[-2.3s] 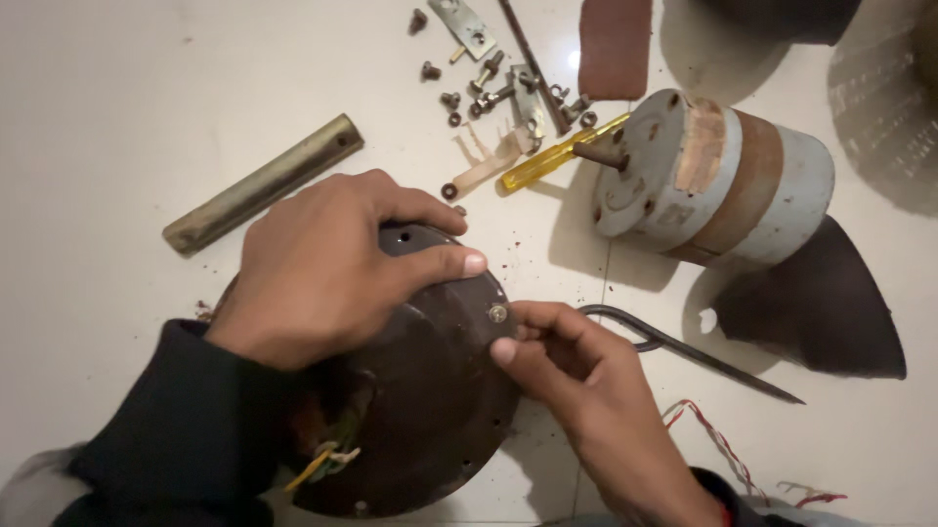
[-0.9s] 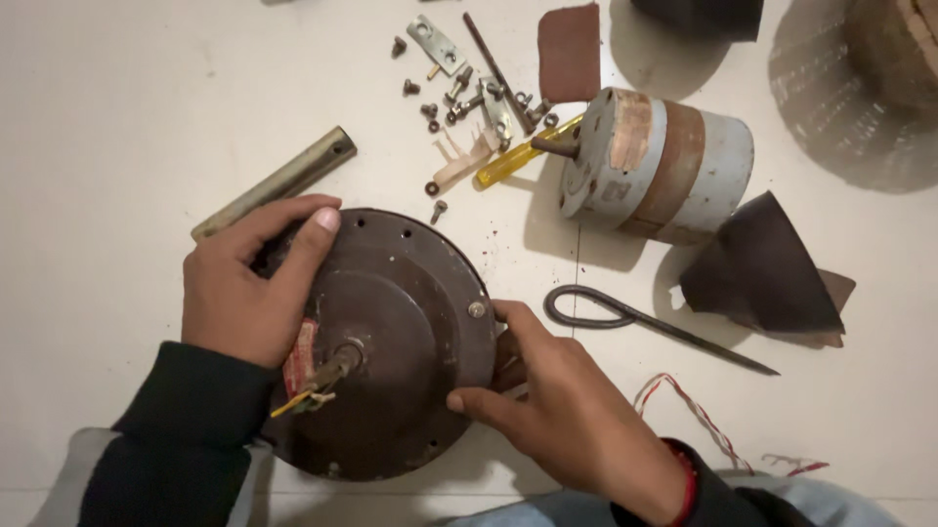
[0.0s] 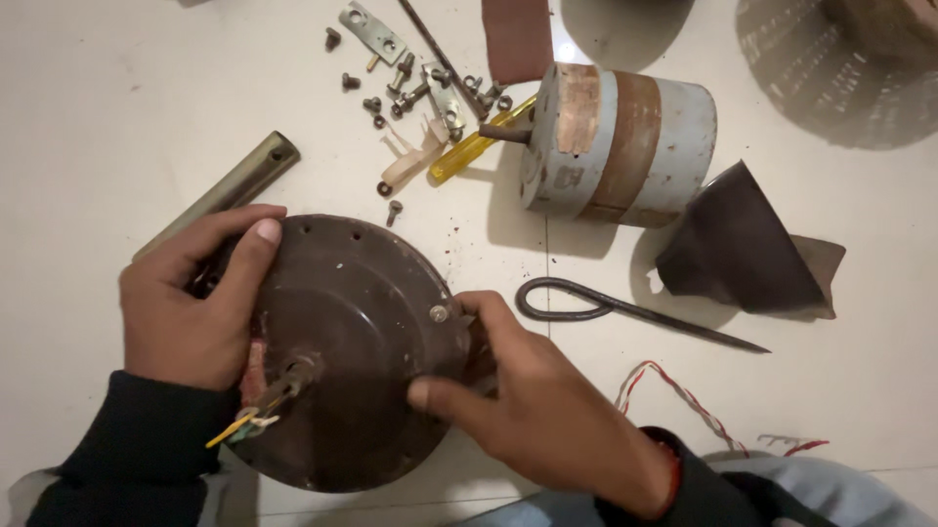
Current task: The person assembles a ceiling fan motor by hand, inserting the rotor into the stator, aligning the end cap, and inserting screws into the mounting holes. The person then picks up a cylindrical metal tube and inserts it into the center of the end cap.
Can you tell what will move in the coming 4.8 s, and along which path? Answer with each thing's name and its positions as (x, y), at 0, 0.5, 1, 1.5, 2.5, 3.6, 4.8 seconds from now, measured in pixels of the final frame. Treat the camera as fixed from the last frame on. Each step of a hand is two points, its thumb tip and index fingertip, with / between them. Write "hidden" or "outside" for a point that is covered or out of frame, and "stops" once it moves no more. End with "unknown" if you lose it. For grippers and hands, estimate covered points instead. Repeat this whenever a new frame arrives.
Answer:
round dark brown ceiling fan motor: (337, 351) (345, 341) (363, 327) (378, 313) (432, 291) (355, 332) (361, 324)
brass-colored metal tube: (217, 202) (217, 202) (217, 202) (217, 202) (243, 186) (395, 480) (410, 391)
left hand: (271, 226)/(277, 215) (308, 231)/(274, 229) (310, 214)/(285, 225) (335, 203)/(303, 215) (384, 182)/(347, 178) (372, 307)/(391, 268) (389, 301)/(411, 270)
right hand: (422, 385)/(447, 317) (358, 275)/(451, 227) (418, 233)/(443, 219) (437, 225)/(454, 218) (326, 149)/(297, 125) (459, 299)/(468, 238) (461, 273)/(478, 200)

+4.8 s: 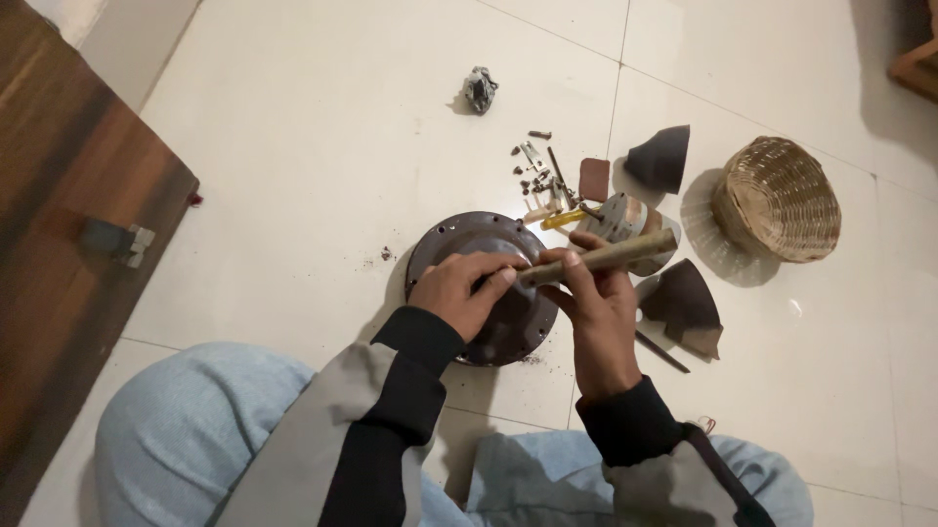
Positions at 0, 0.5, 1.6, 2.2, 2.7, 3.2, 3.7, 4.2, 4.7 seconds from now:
brass-colored metal tube: (596, 258) (592, 257) (593, 279) (593, 272) (597, 270) (574, 261) (519, 268) stops
left hand: (514, 273)/(520, 266) (521, 270)/(517, 269) (523, 287)/(527, 257) (511, 269)/(533, 267) (515, 278)/(537, 265) (501, 280)/(533, 264) (462, 263)/(487, 247) (467, 257)/(497, 242) (509, 283)/(523, 237)
right hand: (575, 256)/(575, 236) (581, 284)/(589, 248) (605, 294)/(620, 264) (630, 269)/(628, 266) (635, 271)/(636, 264) (579, 269)/(611, 244) (519, 279)/(538, 238) (515, 279)/(535, 232) (504, 277)/(524, 228)

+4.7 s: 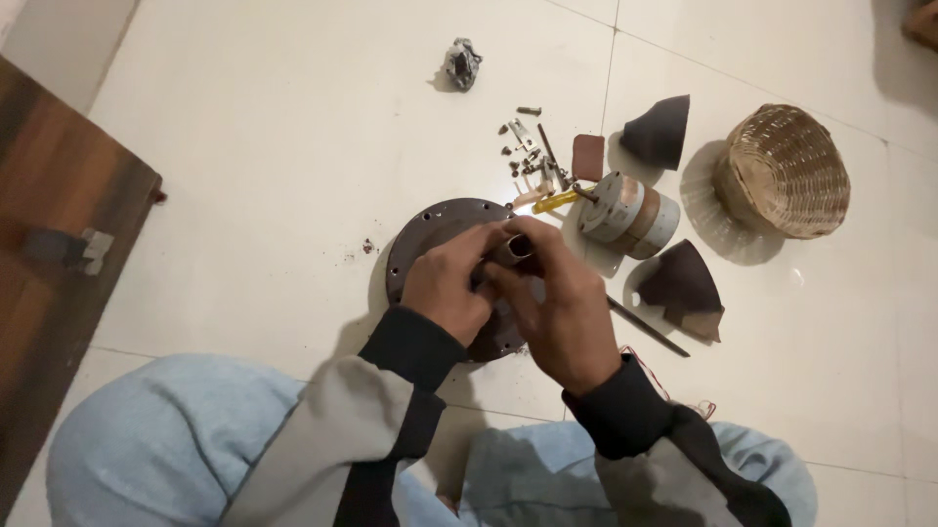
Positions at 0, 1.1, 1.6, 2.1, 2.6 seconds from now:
yellow-handled screwdriver: (558, 201) hidden (544, 228) (564, 218) (564, 218)
dark iron rod with looped end: (627, 315) (627, 315) (627, 315) (627, 315) (608, 297)
left hand: (498, 273)/(512, 224) (514, 273)/(522, 264) (537, 266)/(544, 248) (541, 257)/(541, 238) (542, 253)/(543, 232)
right hand: (491, 269)/(511, 217) (543, 215)/(550, 190) (553, 225)/(545, 208) (722, 240)/(715, 231) (599, 304)/(596, 278)

